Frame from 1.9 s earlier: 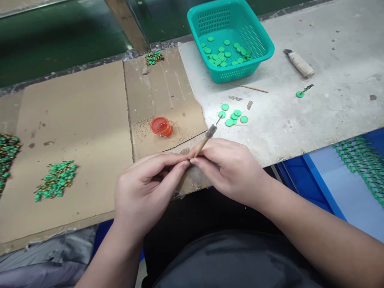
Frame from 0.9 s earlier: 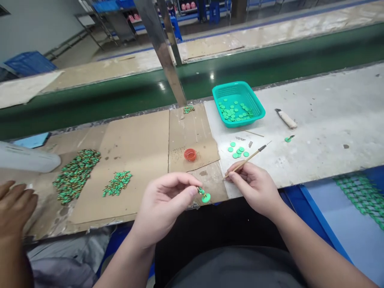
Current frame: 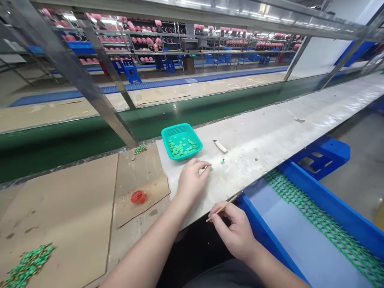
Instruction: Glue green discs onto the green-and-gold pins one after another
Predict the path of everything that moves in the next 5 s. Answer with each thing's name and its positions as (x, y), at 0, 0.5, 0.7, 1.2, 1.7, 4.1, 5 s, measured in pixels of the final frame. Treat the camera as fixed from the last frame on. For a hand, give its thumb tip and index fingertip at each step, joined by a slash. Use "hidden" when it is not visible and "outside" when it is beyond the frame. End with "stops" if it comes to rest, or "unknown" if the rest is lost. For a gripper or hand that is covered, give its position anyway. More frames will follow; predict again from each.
wooden glue brush: (223, 207) (239, 198) (237, 200) (196, 185) (182, 196) (164, 223) (165, 223)
green-and-gold pin with disc: (211, 169) (220, 167) stops
green disc: hidden hidden hidden hidden (171, 207) (156, 226) (156, 226)
left hand: (210, 167)/(209, 169) (218, 169)/(214, 168) (196, 211)/(202, 213) (158, 256)/(165, 251) (123, 273)/(131, 268) (77, 244)/(74, 246) (132, 239)/(144, 238)
right hand: (213, 214)/(210, 218) (232, 210)/(244, 181) (229, 214)/(220, 201) (188, 190)/(184, 193) (174, 205)/(171, 210) (151, 223)/(139, 228) (134, 237)/(150, 228)

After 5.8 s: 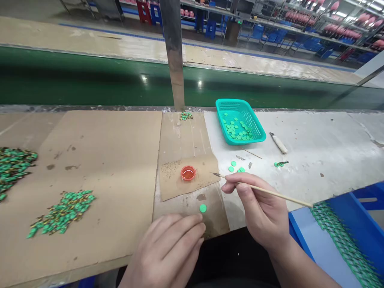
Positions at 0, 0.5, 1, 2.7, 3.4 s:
wooden glue brush: (264, 190) (232, 174) (217, 173) (224, 212) (224, 219)
left hand: (191, 235)/(204, 228) (197, 231)/(204, 230) (198, 233)/(203, 231) (197, 235)/(206, 228) (197, 251)/(207, 237)
right hand: (237, 184)/(226, 180) (199, 175)/(197, 178) (191, 175)/(190, 181) (215, 209)/(207, 202) (212, 218)/(205, 213)

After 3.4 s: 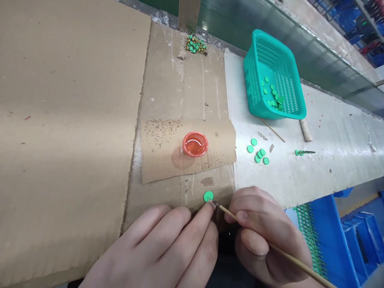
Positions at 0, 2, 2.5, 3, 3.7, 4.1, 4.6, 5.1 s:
wooden glue brush: (275, 247) (282, 135) (280, 135) (281, 137) (295, 151) (280, 246) (281, 242) (301, 240)
right hand: (243, 233)/(229, 222) (210, 133)/(207, 150) (209, 134)/(206, 153) (209, 138)/(209, 155) (243, 152)/(239, 162) (251, 224)/(238, 221) (243, 220)/(232, 221) (257, 220)/(249, 215)

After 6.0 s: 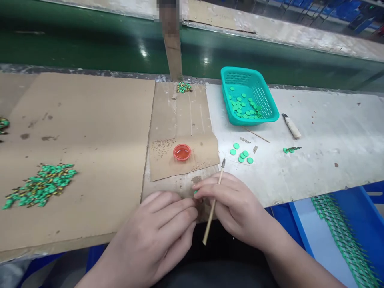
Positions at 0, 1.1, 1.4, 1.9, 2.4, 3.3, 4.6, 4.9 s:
wooden glue brush: (214, 202) (218, 174) (208, 172) (254, 169) (258, 170) (234, 179) (218, 176) (230, 178)
green disc: hidden (206, 197) (202, 195) (201, 195) (201, 195) (202, 193) hidden (199, 193)
green-and-gold pin: hidden (184, 206) (163, 219) (197, 197) (201, 196) (205, 195) hidden (210, 197)
left hand: (190, 218)/(204, 217) (179, 206)/(178, 209) (156, 217)/(156, 220) (192, 195)/(194, 198) (195, 195)/(198, 197) (196, 201)/(207, 199) stops
right hand: (212, 195)/(194, 202) (226, 196)/(213, 204) (204, 197)/(204, 201) (247, 184)/(256, 173) (246, 180)/(246, 180) (225, 193)/(221, 200) (215, 192)/(217, 206) (220, 194)/(219, 205)

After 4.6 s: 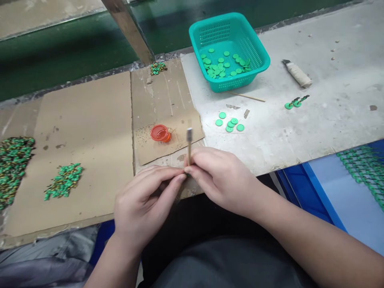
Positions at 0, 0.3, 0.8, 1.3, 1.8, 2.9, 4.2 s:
wooden glue brush: (190, 149) (203, 149) (192, 148) (175, 154) (199, 152) (200, 154) (234, 145)
green disc: hidden (187, 171) (187, 174) (187, 173) (187, 173) hidden (178, 217)
green-and-gold pin: hidden (186, 172) (186, 173) (186, 173) (186, 173) hidden (161, 215)
left hand: (179, 176)/(186, 176) (179, 177)/(186, 175) (178, 177)/(185, 175) (178, 177)/(185, 176) (179, 174)/(185, 173) (179, 177)/(184, 175) (152, 214)/(152, 213)
right hand: (188, 166)/(191, 179) (191, 167)/(193, 178) (186, 166)/(185, 177) (185, 166)/(180, 178) (188, 170)/(191, 181) (186, 172)/(187, 181) (209, 163)/(212, 169)

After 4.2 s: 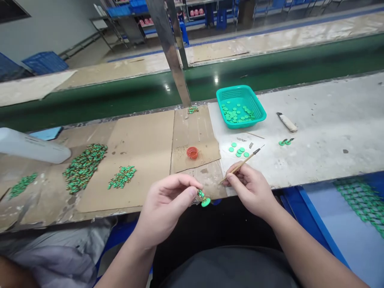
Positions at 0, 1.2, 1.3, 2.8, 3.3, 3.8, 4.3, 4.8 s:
wooden glue brush: (242, 164) (324, 194) (331, 194) (212, 202) (248, 219) (251, 212) (250, 211) (249, 214)
green disc: (206, 202) (275, 138) (279, 138) (276, 140) stops
green-and-gold pin: (201, 194) (280, 135) (284, 134) (278, 138) stops
knife with white wrapped handle: (287, 122) (287, 122) (287, 122) (288, 118) (277, 180) (259, 192) (262, 190) (260, 194)
left hand: (203, 187)/(200, 190) (290, 133)/(279, 132) (293, 132)/(281, 131) (209, 203)/(213, 205) (255, 194)/(255, 209) (257, 186)/(255, 206) stops
right hand: (226, 173)/(226, 178) (311, 194)/(302, 200) (316, 194)/(306, 199) (282, 110)/(287, 108) (280, 176)/(276, 175) (259, 185)/(259, 190) (259, 183)/(260, 192) (258, 184)/(260, 194)

